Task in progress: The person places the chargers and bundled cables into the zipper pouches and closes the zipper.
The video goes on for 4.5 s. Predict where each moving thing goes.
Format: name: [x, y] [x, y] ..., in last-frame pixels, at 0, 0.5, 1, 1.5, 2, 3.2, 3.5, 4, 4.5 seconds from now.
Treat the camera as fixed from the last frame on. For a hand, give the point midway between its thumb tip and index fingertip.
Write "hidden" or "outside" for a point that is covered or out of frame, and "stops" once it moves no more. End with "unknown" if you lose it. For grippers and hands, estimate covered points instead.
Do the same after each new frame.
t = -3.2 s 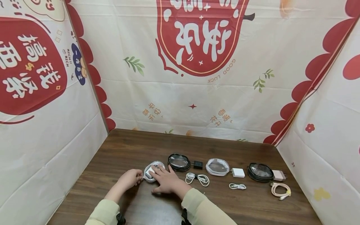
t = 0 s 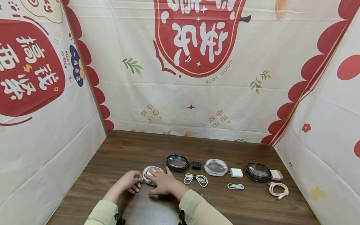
left hand: [147, 181] [147, 180] [150, 177] [150, 176] [150, 178] [150, 181] [150, 179] [151, 171] [149, 168]

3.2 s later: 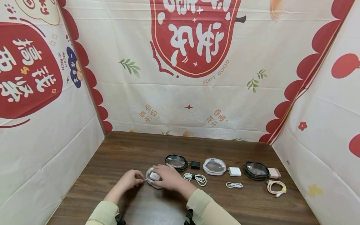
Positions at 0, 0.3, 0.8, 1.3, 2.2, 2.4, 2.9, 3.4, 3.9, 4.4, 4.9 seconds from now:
white-rimmed clear zipper pouch: [155, 178] [157, 178] [156, 177] [154, 171] [147, 160] stops
left hand: [149, 181] [149, 179] [150, 171] [147, 169] [142, 160] [141, 160] [140, 159] [152, 161] [165, 163] [171, 160] [170, 163]
right hand: [158, 177] [168, 175] [171, 187] [167, 180] [161, 165] [160, 164] [159, 165] [167, 167] [185, 164] [190, 164] [189, 167]

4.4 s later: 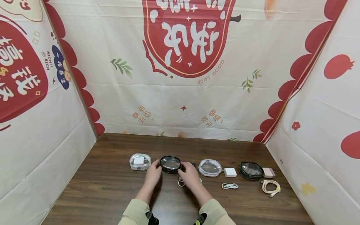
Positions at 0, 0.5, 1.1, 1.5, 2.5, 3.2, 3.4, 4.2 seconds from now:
right hand: [185, 166] [184, 169] [185, 165] [185, 164] [193, 167] [202, 182] [203, 182] [207, 178]

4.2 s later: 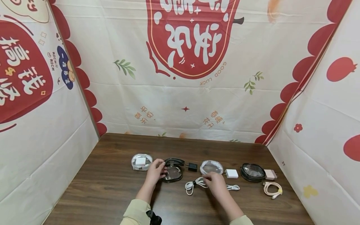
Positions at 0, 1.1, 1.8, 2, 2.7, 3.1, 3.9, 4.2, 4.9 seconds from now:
white bundled cable with black strap: [196, 184] [182, 172] [177, 174] stops
right hand: [208, 178] [194, 168] [190, 168] [189, 167] [188, 168] [188, 168] [190, 175] [191, 176] [200, 166]

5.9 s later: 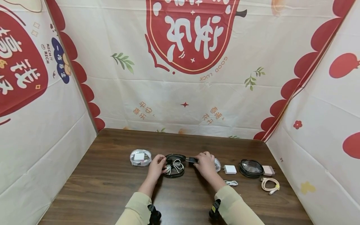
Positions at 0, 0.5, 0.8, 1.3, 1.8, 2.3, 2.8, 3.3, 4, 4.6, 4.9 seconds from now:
black-rimmed clear zipper pouch: [174, 166] [174, 166] [178, 167] [180, 169] [180, 170] stops
black charger: [193, 161] [194, 165] [189, 168] [183, 171] [182, 173] [182, 173] [182, 174] hidden hidden hidden hidden
left hand: [172, 159] [172, 159] [175, 160] [178, 162] [178, 162] [177, 164] [176, 166] stops
right hand: [200, 161] [200, 165] [195, 168] [190, 171] [188, 173] [193, 170] [194, 163] [182, 168] [182, 174] stops

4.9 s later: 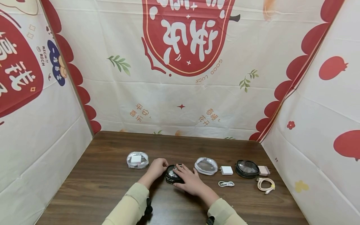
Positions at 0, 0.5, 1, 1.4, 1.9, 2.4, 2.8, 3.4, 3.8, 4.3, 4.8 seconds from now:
left hand: [173, 169] [173, 167] [171, 171] [170, 174] [171, 179] [170, 174] [170, 172] [170, 172] [169, 174] [170, 178] [171, 181]

